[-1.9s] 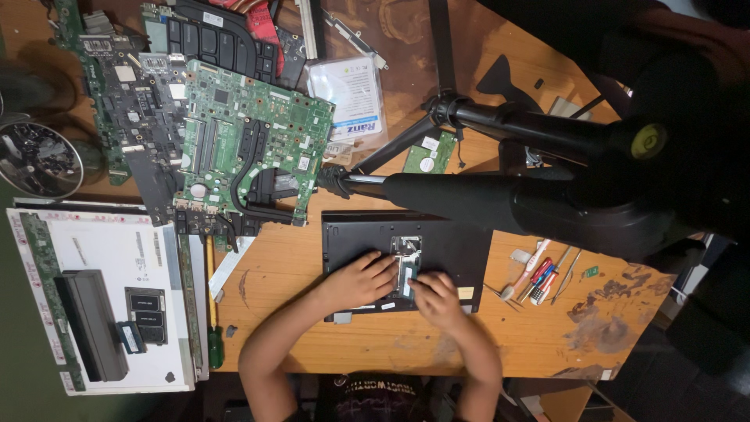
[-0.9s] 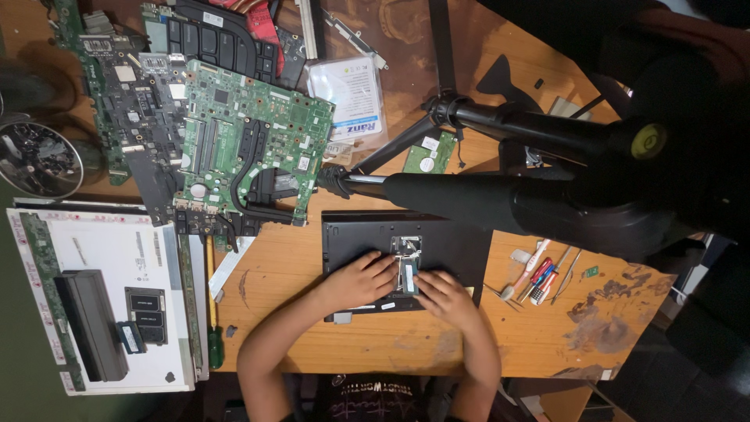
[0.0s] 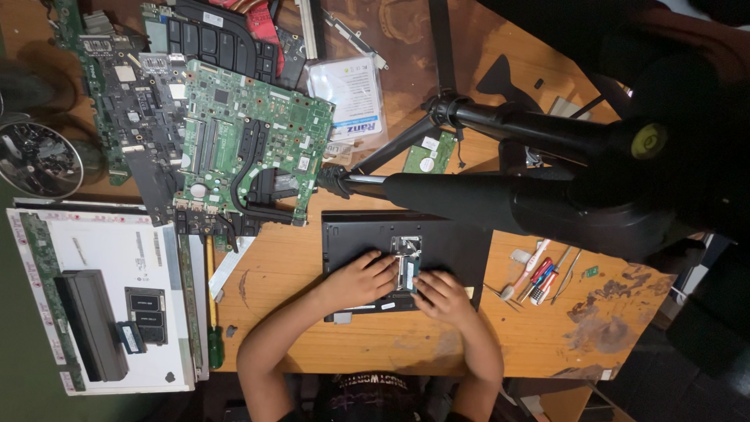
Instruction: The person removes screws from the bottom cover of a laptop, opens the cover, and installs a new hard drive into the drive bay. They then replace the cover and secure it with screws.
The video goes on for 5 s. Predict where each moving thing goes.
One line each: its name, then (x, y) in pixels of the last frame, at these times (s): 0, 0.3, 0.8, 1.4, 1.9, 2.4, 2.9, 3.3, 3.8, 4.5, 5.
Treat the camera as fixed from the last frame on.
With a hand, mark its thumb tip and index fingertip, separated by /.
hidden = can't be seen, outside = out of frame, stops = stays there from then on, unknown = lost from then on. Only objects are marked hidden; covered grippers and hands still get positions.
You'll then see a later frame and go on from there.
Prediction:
right hand: (414, 294)/(414, 289) (416, 298)/(410, 294) (411, 298)/(415, 283) (411, 300)/(417, 280) (411, 298)/(415, 279) (409, 295)/(412, 277) (417, 287)/(412, 277) (417, 286)/(409, 278) (414, 290)/(404, 284) (420, 291)/(417, 272) (418, 290)/(416, 270)

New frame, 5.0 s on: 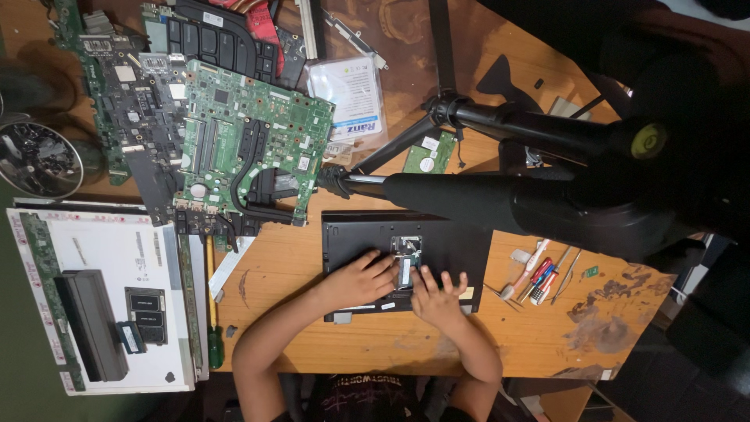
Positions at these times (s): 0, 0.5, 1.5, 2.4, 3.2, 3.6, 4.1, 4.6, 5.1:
blue RAM module with white label: (131, 338) (131, 338) hidden hidden (408, 294) (427, 288) (428, 298) (427, 292) (435, 285)
left hand: (384, 287)/(387, 278) (386, 289)/(392, 275) (150, 335)/(120, 335) (184, 361)/(190, 350) (410, 295)/(408, 289) (406, 298)/(415, 285) (410, 291)/(423, 287) (416, 296)/(417, 290) (407, 279)/(409, 271)
right hand: (418, 291)/(416, 271) (413, 290)/(406, 277) (413, 293)/(402, 289) (411, 293)/(402, 287) (404, 307)/(406, 300) (429, 295)/(426, 294) (425, 310)/(431, 291) (424, 295)/(429, 291) (440, 289)/(446, 286)

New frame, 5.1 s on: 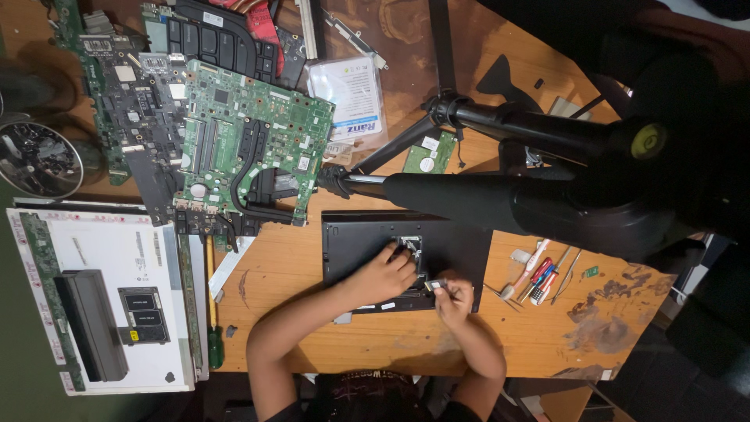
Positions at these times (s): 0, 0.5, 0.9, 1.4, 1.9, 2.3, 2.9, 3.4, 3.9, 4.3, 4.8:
blue RAM module with white label: (435, 285) (434, 283) (420, 300) (424, 294) (423, 284) (411, 276) (405, 280) stops
left hand: (407, 279)/(408, 271) (408, 283)/(410, 277) (409, 286)/(416, 282) (411, 290)/(421, 284) (410, 273)/(398, 265) (396, 268)/(404, 260) (397, 269)/(407, 262) (396, 265)/(405, 255) stops
right hand: (439, 289)/(446, 287) (440, 286)/(451, 268) (417, 300)/(419, 305) (427, 290)/(428, 295) (421, 292)/(438, 277) (413, 286)/(423, 273) (412, 286)/(418, 277) (413, 277)/(416, 265) (412, 276)/(413, 260) stops

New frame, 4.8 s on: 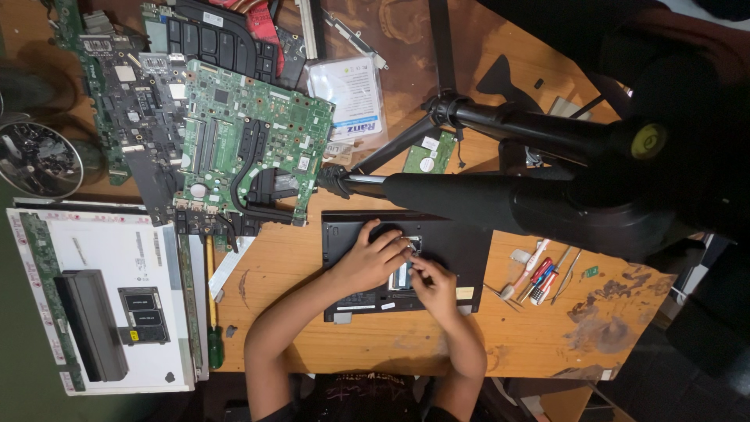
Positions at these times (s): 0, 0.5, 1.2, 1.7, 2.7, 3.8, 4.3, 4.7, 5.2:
right hand: (412, 271)/(412, 257) (410, 268)/(411, 264) (424, 286)/(412, 277) (407, 290)/(409, 276) (408, 278)/(412, 262) (407, 276)/(412, 259) (407, 274)/(410, 258) (406, 274)/(408, 257) (408, 278)/(408, 267)

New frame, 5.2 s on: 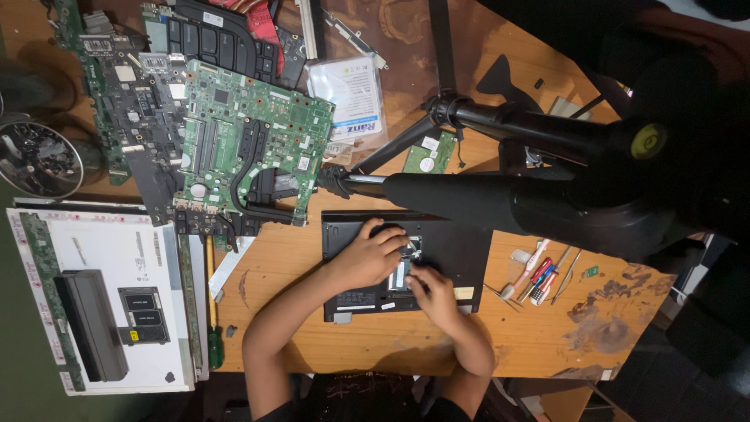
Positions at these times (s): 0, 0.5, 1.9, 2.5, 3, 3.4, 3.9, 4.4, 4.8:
left hand: (395, 265)/(391, 259) (395, 262)/(396, 256) (389, 265)/(392, 260) (391, 269)/(398, 266) (398, 288)/(400, 279) (403, 286)/(406, 277) (401, 283)/(410, 276) stops
right hand: (407, 278)/(408, 268) (414, 278)/(409, 267) (414, 281)/(415, 281) (422, 278)/(412, 270) (439, 278)/(433, 274) (450, 273)/(443, 272) (462, 273)/(455, 274) (460, 268)/(452, 268) (446, 271)/(439, 269)

